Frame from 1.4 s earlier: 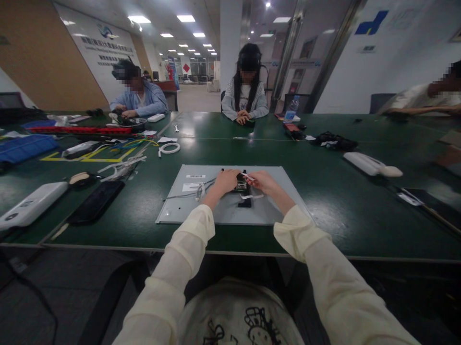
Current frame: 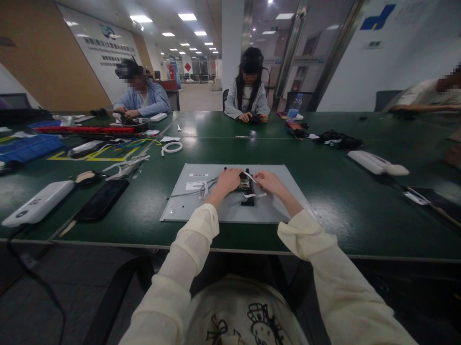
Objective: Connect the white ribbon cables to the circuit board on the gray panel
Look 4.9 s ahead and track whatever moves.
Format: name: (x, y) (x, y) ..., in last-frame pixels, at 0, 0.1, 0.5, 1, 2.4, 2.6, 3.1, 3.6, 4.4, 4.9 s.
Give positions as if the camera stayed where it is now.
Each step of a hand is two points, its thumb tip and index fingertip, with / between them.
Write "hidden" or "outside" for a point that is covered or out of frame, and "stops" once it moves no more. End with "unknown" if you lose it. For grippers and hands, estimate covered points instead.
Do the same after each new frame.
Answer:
white tape strip: (204, 190) (204, 190) (204, 190) (204, 190) (202, 184) (204, 183) (209, 183) (211, 182) (206, 176) (199, 159)
left hand: (238, 176)/(243, 172) (237, 176)/(243, 172) (238, 176)/(242, 172) (238, 176)/(243, 172) (203, 175)/(204, 179) (203, 176)/(204, 180) (211, 188)/(214, 183) (208, 185)/(209, 187) (205, 167)/(206, 171) (205, 162)/(209, 166)
right hand: (255, 181)/(253, 181) (254, 182)/(252, 182) (253, 182)/(252, 185) (256, 184)/(257, 188) (205, 202)/(204, 196) (212, 189)/(209, 189) (221, 180)/(216, 176) (221, 179)/(216, 176) (215, 191)/(210, 185) (215, 181)/(208, 169)

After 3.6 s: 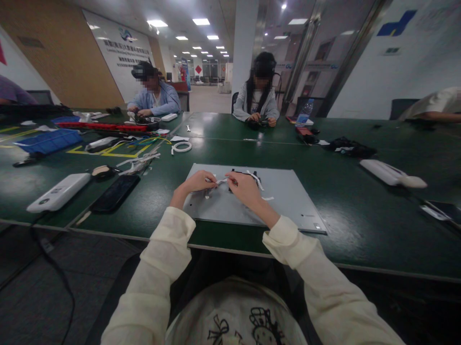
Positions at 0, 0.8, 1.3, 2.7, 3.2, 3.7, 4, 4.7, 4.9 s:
white tape strip: (220, 182) (216, 176) (210, 159) (220, 164) (222, 164) (228, 170) (228, 171) (189, 157) (162, 157)
left hand: (217, 186)/(217, 187) (215, 168)/(215, 171) (216, 162)/(219, 167) (224, 166)/(228, 165) (217, 162)/(231, 163) (227, 172)/(229, 171) (227, 172)/(228, 171) (186, 157)/(187, 156) (163, 160)/(160, 154)
right hand: (230, 180)/(225, 177) (223, 191)/(218, 186) (224, 182)/(218, 170) (228, 174)/(227, 176) (232, 173)/(231, 174) (228, 176)/(227, 177) (227, 176)/(226, 177) (227, 177)/(224, 175) (226, 180)/(221, 178)

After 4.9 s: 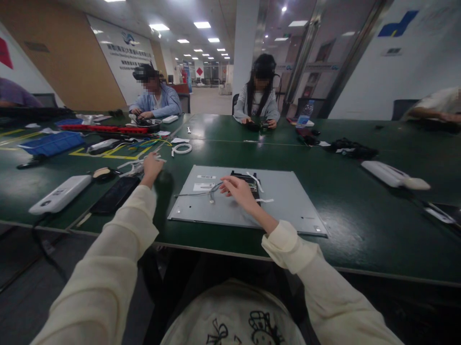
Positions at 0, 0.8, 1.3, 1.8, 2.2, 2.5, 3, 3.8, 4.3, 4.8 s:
white ribbon strip: (264, 200) (264, 200) (264, 200) (259, 199) (260, 189) (260, 183) (262, 178) (260, 196) stops
left hand: (163, 162)/(160, 156) (148, 153)/(133, 147) (213, 156)/(214, 158) (256, 197)/(247, 206) (255, 187)/(250, 195) (252, 180)/(245, 192) (257, 211)/(254, 206) (256, 194)/(249, 203) (254, 198)/(254, 203) (256, 197)/(253, 204)
right hand: (225, 182)/(220, 180) (219, 190)/(212, 185) (263, 184)/(261, 188) (262, 200)/(261, 200) (265, 191)/(264, 193) (268, 183)/(268, 187) (270, 181)/(269, 184) (262, 195)/(264, 199) stops

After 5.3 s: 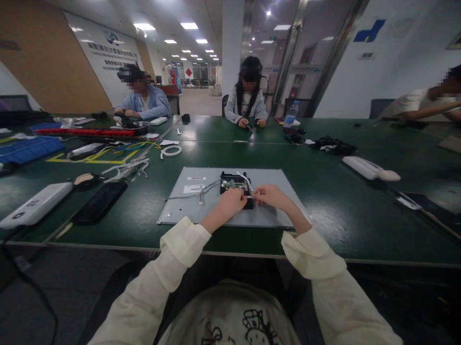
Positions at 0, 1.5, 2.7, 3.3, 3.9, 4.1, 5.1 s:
white tape roll: (171, 150) (171, 150) (172, 148) (196, 157) (225, 168) (228, 169) (229, 171)
left hand: (245, 197)/(242, 200) (217, 177)/(214, 181) (176, 155)/(177, 155) (199, 158)/(200, 159) (224, 163)/(231, 166) (221, 172)/(226, 173) (225, 172)/(225, 174)
right hand: (253, 197)/(254, 200) (261, 192)/(264, 194) (252, 196)/(254, 199) (236, 180)/(234, 173) (240, 160)/(240, 169) (243, 159)/(244, 167) (236, 166)/(235, 171)

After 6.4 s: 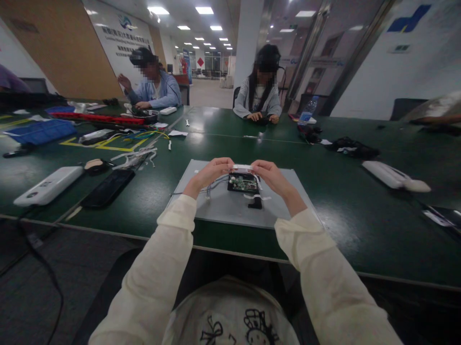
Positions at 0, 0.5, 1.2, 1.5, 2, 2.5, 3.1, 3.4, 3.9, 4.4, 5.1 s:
white tape roll: (242, 169) (242, 168) (241, 165) (244, 162) (246, 163) (245, 168) (255, 170) (259, 167) (259, 166) (257, 164) (261, 166)
left hand: (234, 167)/(234, 170) (236, 169)/(236, 170) (237, 166)/(239, 157) (230, 156)/(230, 162) (236, 164)/(235, 167) (234, 163)/(233, 167) (227, 156)/(225, 162) (227, 155)/(225, 161) (226, 156)/(224, 162) (228, 157)/(225, 162) (223, 156)/(222, 161)

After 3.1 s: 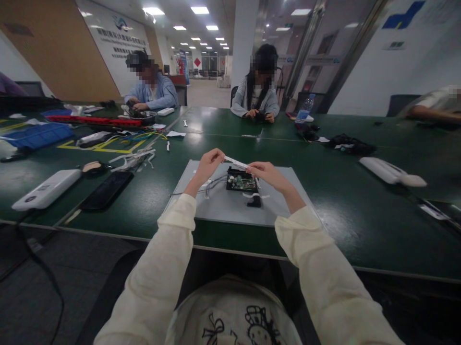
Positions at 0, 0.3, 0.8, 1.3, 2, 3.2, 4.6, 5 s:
white tape roll: (253, 169) (257, 166) (257, 165) (255, 162) (259, 165) (256, 153) (246, 162) (247, 159)
left hand: (224, 156)/(223, 162) (225, 155)/(223, 161) (224, 156)/(222, 162) (225, 156)/(223, 162) (220, 155)/(220, 161) (216, 155)/(218, 155) (236, 171)/(236, 172) (237, 170)/(237, 170)
right hand: (248, 169)/(245, 171) (249, 166)/(248, 167) (250, 166)/(249, 168) (252, 165)/(252, 166) (252, 164)/(251, 165) (248, 165)/(246, 162) (241, 170)/(236, 167) (242, 169)/(237, 164)

